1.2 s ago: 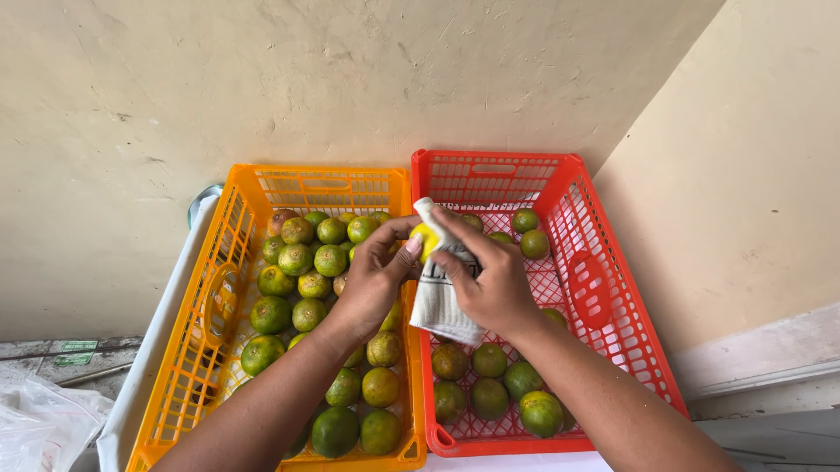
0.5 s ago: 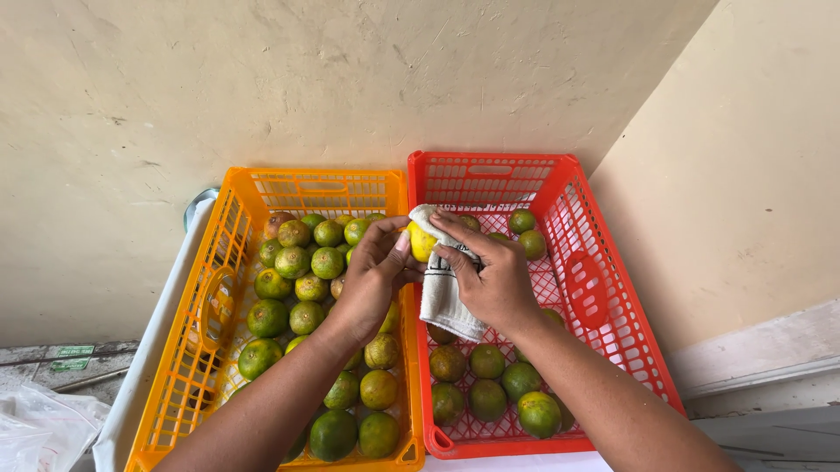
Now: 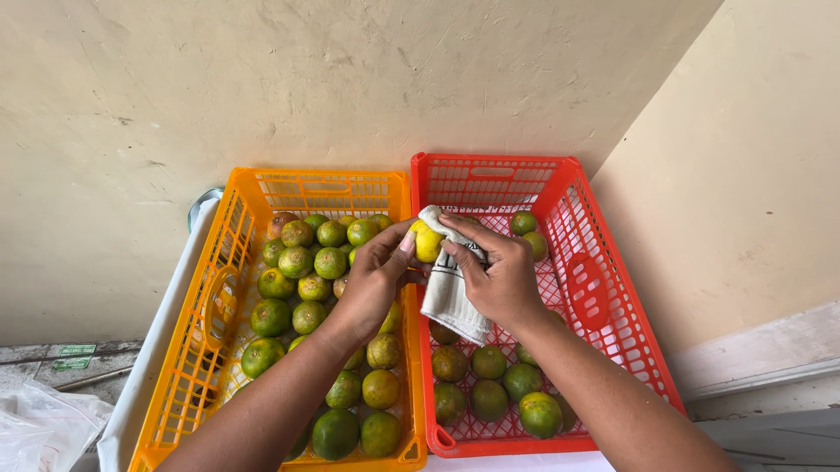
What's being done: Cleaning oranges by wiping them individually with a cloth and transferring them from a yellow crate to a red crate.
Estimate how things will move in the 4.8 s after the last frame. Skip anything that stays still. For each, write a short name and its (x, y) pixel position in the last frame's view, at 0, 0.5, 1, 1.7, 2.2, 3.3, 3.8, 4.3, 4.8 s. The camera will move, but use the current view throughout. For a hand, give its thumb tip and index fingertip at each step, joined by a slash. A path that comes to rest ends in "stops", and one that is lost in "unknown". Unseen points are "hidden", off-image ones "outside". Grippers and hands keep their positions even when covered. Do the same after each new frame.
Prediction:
left hand: (411, 237)/(427, 219) (420, 239)/(440, 224) (428, 245)/(439, 225) (428, 243)/(439, 224) (429, 247)/(440, 229) (438, 256)/(437, 217) (440, 257)/(439, 223) (424, 239)/(433, 224) (415, 237)/(424, 225)
right hand: (449, 242)/(440, 218) (455, 238)/(443, 217) (455, 240)/(444, 218) (450, 246)/(440, 220) (457, 241)/(446, 218) (456, 238)/(441, 203) (460, 244)/(443, 218) (438, 259)/(434, 217) (428, 259)/(424, 214)

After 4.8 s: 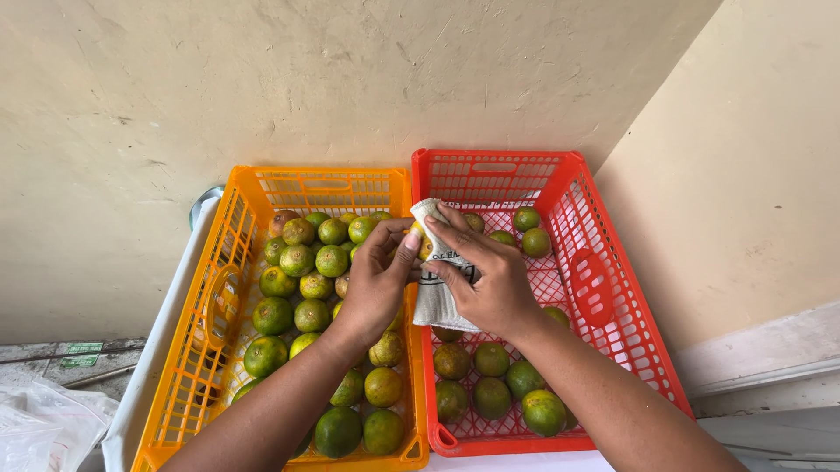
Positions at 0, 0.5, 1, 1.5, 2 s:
left hand: (415, 235)/(424, 222) (407, 231)/(426, 235) (416, 236)/(428, 233) (410, 237)/(423, 230) (412, 237)/(416, 243)

